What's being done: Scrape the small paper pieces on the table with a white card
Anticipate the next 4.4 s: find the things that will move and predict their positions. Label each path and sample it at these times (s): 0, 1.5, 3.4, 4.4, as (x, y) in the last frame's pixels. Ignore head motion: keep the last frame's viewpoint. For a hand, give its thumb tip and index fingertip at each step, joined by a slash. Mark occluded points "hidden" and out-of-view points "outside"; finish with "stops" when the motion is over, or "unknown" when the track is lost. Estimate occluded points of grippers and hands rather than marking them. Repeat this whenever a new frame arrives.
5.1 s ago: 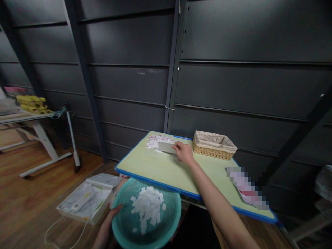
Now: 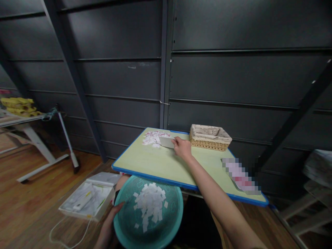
white card: (167, 142) (156, 146) (180, 142) (180, 143)
left hand: (126, 205)/(128, 198) (128, 204)/(128, 200) (129, 211)/(132, 209) (127, 212)/(130, 210)
right hand: (174, 141)/(174, 141) (163, 144)/(167, 145) (187, 141)/(186, 144) (188, 141)/(186, 142)

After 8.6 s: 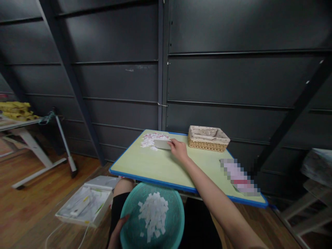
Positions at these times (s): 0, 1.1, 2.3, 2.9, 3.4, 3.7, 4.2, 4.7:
white card: (163, 145) (166, 146) (169, 144) stops
right hand: (169, 143)/(169, 143) (174, 142)/(173, 142) stops

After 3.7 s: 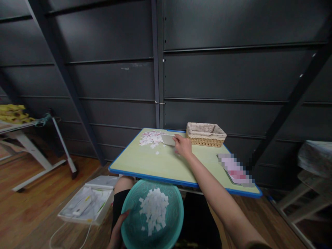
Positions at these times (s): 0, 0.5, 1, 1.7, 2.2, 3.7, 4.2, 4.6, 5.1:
white card: (169, 140) (170, 141) (169, 141) (166, 144) (167, 146) (171, 147) (173, 146) (170, 148) (160, 161)
left hand: (130, 212)/(133, 210) (130, 212)/(134, 210) (130, 213)/(134, 209) (131, 212)/(135, 207) (131, 212)/(134, 208) (131, 212)/(135, 208) (132, 212)/(135, 207) (131, 209)/(133, 204) (132, 207)/(135, 202)
right hand: (174, 138)/(173, 136) (174, 139)/(174, 138) (173, 140)/(173, 138) (173, 139)/(171, 138) (172, 139)/(171, 141) (175, 139)/(174, 139) (177, 139)/(175, 139) (174, 141)/(173, 142) (164, 151)/(163, 151)

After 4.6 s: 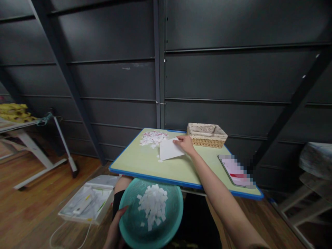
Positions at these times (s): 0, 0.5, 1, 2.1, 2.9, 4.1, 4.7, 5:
white card: (171, 149) (161, 161) (168, 148) (172, 145) (174, 144) (171, 148) stops
right hand: (174, 141)/(173, 143) (165, 151)/(163, 152) (174, 141)/(173, 141) (176, 139)/(174, 140) (178, 138)/(178, 141) (175, 140)/(173, 141) (175, 141)/(175, 145) (174, 142)/(173, 145)

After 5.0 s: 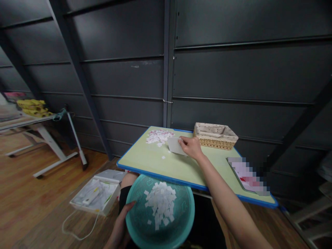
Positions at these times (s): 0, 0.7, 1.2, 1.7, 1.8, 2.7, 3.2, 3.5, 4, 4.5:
white card: (177, 146) (179, 148) (175, 162) (173, 165) (173, 165) (178, 158) (177, 158) (177, 160) (175, 162) (172, 160)
right hand: (180, 141)/(180, 144) (189, 158)/(185, 155) (187, 169)/(178, 166) (188, 174)/(179, 171) (187, 174)/(179, 170) (186, 159)/(183, 158) (186, 162)/(183, 158) (186, 165)/(182, 162) (185, 167)/(180, 163) (182, 164)/(178, 160)

